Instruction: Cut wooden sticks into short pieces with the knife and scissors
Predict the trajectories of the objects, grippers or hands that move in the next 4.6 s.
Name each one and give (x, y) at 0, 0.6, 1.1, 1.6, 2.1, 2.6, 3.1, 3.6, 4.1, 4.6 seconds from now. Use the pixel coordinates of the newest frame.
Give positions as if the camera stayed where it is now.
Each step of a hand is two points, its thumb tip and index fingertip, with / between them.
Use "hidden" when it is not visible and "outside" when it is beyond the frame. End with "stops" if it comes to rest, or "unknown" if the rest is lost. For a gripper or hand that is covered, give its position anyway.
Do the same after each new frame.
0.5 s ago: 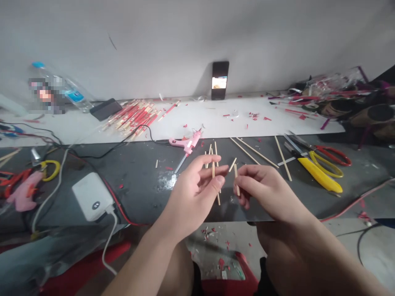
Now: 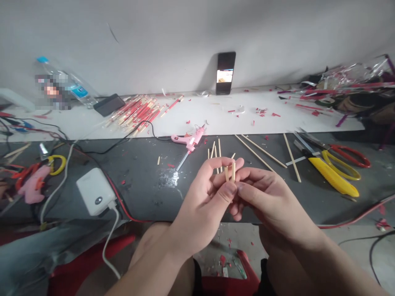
short wooden stick: (226, 175) (238, 184) (223, 186) (226, 187) (233, 205) (234, 211) (238, 212) (240, 215) (233, 206) (235, 206)
short wooden stick: (233, 173) (241, 181) (226, 184) (230, 187) (238, 204) (239, 210) (241, 212) (243, 214) (237, 206) (238, 207)
short wooden stick: (232, 157) (232, 157) (232, 157) (232, 157) (245, 205) (246, 213) (247, 214) (249, 217) (243, 209) (243, 209)
left hand: (238, 181)/(235, 167) (245, 203)/(240, 161) (235, 201)/(225, 165) (233, 202)/(233, 168) (248, 233)/(240, 177) (250, 238)/(245, 184) (245, 235)/(245, 185) (248, 237)/(251, 191) (248, 233)/(244, 182) (253, 244)/(244, 182)
right hand: (232, 184)/(227, 187) (241, 185)/(241, 199) (253, 162)/(252, 172) (230, 162)/(231, 164) (239, 215)/(243, 217) (239, 213)/(237, 224) (234, 211)/(225, 231) (236, 215)/(219, 225) (238, 211)/(226, 223) (240, 215)/(227, 216)

